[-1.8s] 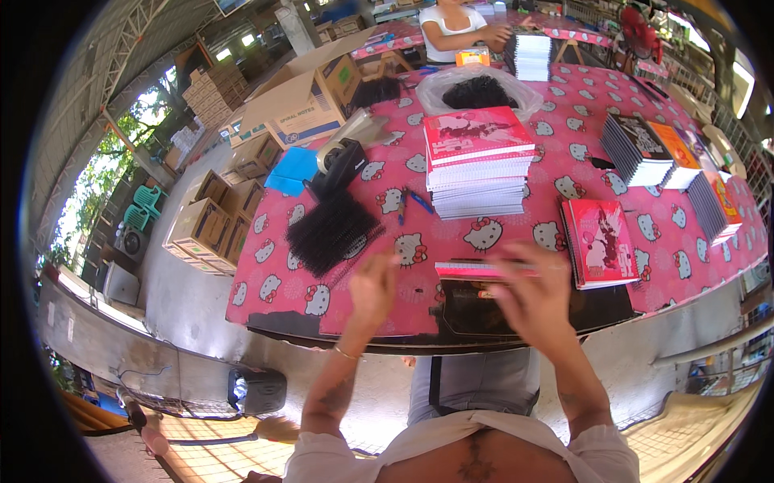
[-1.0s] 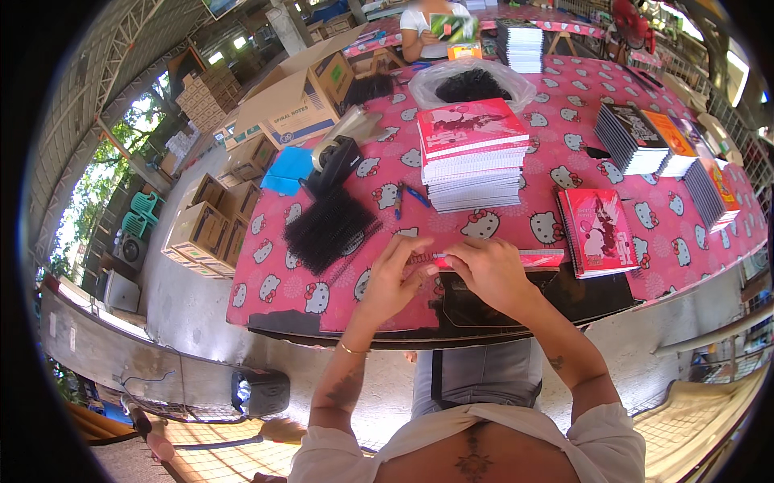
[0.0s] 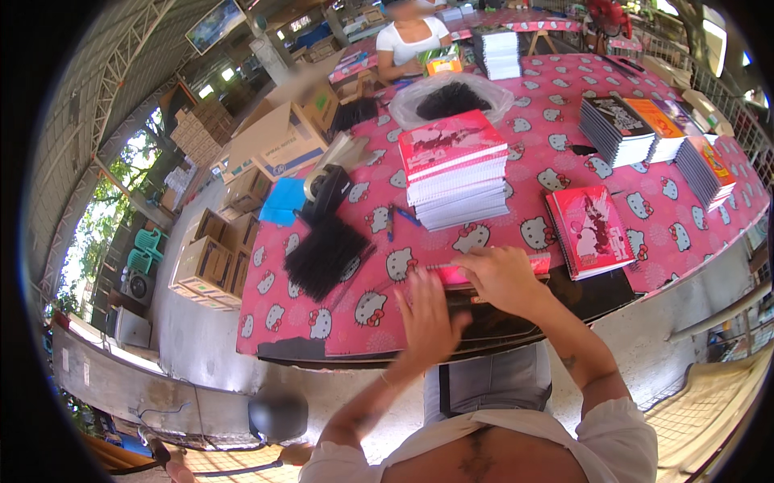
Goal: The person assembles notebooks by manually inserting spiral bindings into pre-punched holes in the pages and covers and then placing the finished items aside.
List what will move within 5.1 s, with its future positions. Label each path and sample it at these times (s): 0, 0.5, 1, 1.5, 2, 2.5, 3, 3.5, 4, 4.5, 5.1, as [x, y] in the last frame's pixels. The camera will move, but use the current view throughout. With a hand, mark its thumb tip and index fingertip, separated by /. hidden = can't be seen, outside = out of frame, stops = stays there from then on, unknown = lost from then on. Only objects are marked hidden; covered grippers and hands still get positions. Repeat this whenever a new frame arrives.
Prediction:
pink notebook: [489, 268] [480, 273] [476, 275] [472, 275] [465, 277] [461, 278] [459, 281] [465, 281] [466, 278] [598, 217] [591, 227]
black spiral coil: [417, 270] [430, 265] [441, 269] [455, 273] [457, 272] [459, 273] [461, 275] [468, 275] [469, 274] [570, 226] [564, 233]
left hand: [468, 302]/[430, 264] [473, 299]/[443, 259] [480, 307]/[455, 269] [490, 303]/[466, 262] [491, 313]/[470, 266] [501, 310]/[483, 261] [513, 326]/[501, 273] [516, 277]/[513, 265] [503, 282]/[505, 268] [450, 216]/[452, 193] [452, 169]/[450, 155]
right hand: [471, 270]/[462, 263] [487, 291]/[485, 262] [493, 272]/[481, 262] [506, 279]/[502, 234] [501, 280]/[501, 267] [499, 283]/[498, 269] [506, 286]/[502, 268] [522, 284]/[515, 268] [521, 274]/[527, 263] [597, 262]/[597, 234] [582, 271]/[591, 237]

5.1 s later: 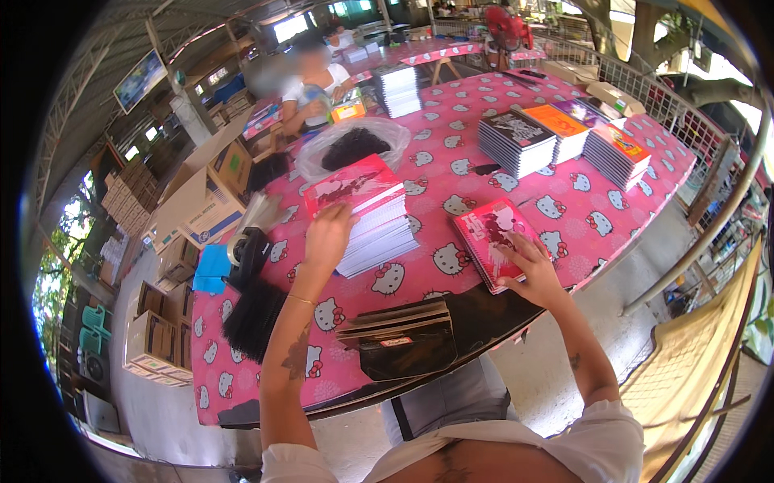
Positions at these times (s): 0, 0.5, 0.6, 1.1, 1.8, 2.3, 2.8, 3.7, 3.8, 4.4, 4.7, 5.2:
pink notebook: [353, 186] [350, 189] [352, 187] [350, 185] [429, 294] [390, 322] [400, 314] [394, 313] [394, 312] [391, 310] [397, 310] [388, 314]
black spiral coil: [288, 334] [288, 334] [288, 334] [288, 334] [288, 334] [288, 334] [285, 326] [328, 330] [328, 331] [332, 325] [335, 323] [339, 329]
left hand: [352, 218]/[348, 205] [348, 213]/[349, 209] [346, 210]/[348, 208] [339, 204]/[340, 199] [389, 292]/[394, 269] [337, 341]/[324, 321] [291, 316]/[283, 306] [338, 333]/[329, 325] [338, 332]/[329, 324] [349, 328]/[344, 318] [361, 324]/[339, 296] [393, 341]/[350, 314]
right hand: [499, 284]/[500, 250] [470, 294]/[467, 270] [467, 299]/[463, 276] [454, 307]/[447, 287] [450, 319]/[448, 299] [425, 327]/[437, 284] [434, 310]/[438, 278] [360, 325]/[358, 319] [360, 325]/[357, 319] [367, 321]/[361, 315] [387, 315]/[379, 311] [406, 308]/[394, 300]

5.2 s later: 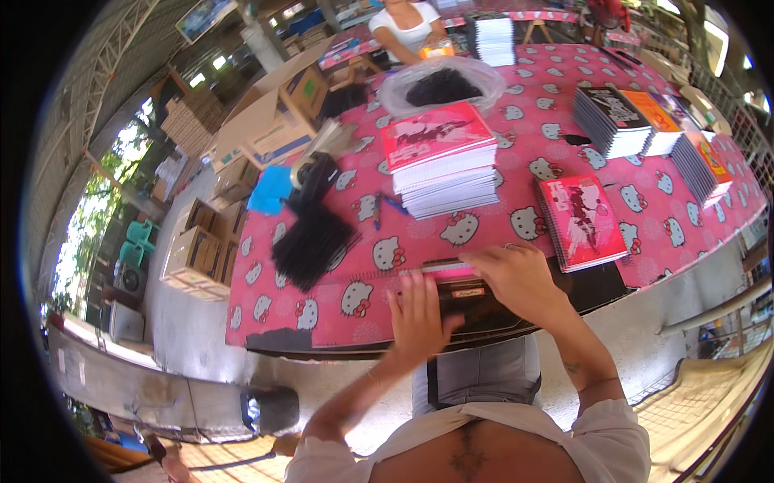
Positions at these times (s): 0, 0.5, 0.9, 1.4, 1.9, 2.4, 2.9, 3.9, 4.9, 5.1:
black spiral coil: [405, 270] [414, 264] [424, 264] [434, 262] [456, 261] [472, 260] [479, 264] [489, 261] [482, 274] [478, 281]
left hand: [456, 295]/[418, 256] [428, 263]/[423, 239] [441, 268]/[423, 245] [467, 279]/[426, 237] [479, 294]/[443, 250] [466, 274]/[451, 236] [491, 292]/[457, 238] [518, 303]/[492, 248] [508, 269]/[502, 255] [487, 269]/[483, 256]
right hand: [483, 264]/[472, 252] [491, 265]/[478, 254] [491, 269]/[478, 258] [491, 265]/[475, 250] [486, 267]/[473, 249] [491, 275]/[489, 262] [488, 274]/[487, 261] [496, 279]/[485, 257] [524, 267]/[526, 259] [513, 264]/[517, 255]

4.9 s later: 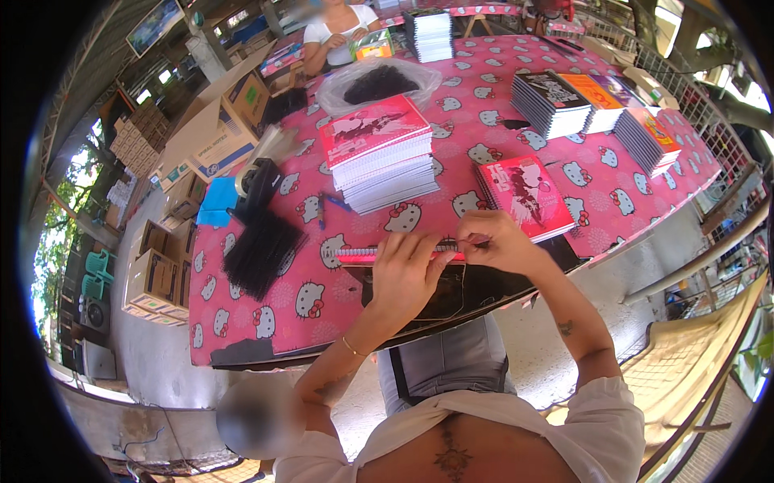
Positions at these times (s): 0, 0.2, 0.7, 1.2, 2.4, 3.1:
pink notebook: [402, 254] [392, 256] [528, 197] stops
pink notebook: [374, 129] [374, 129] [374, 129] [374, 129] [373, 129] [431, 224]
black spiral coil: [402, 249] [394, 253] [506, 203] [500, 198] [441, 186] [441, 186]
left hand: [446, 253]/[439, 240] [425, 255]/[419, 243] [349, 221]/[352, 211] [367, 179]/[366, 172] [376, 160]/[375, 146] [387, 219]/[401, 194]
right hand: [463, 250]/[464, 241] [451, 248]/[453, 237] [550, 190]/[549, 174] [558, 187]/[555, 179] [454, 175]/[463, 136] [469, 245]/[465, 225]

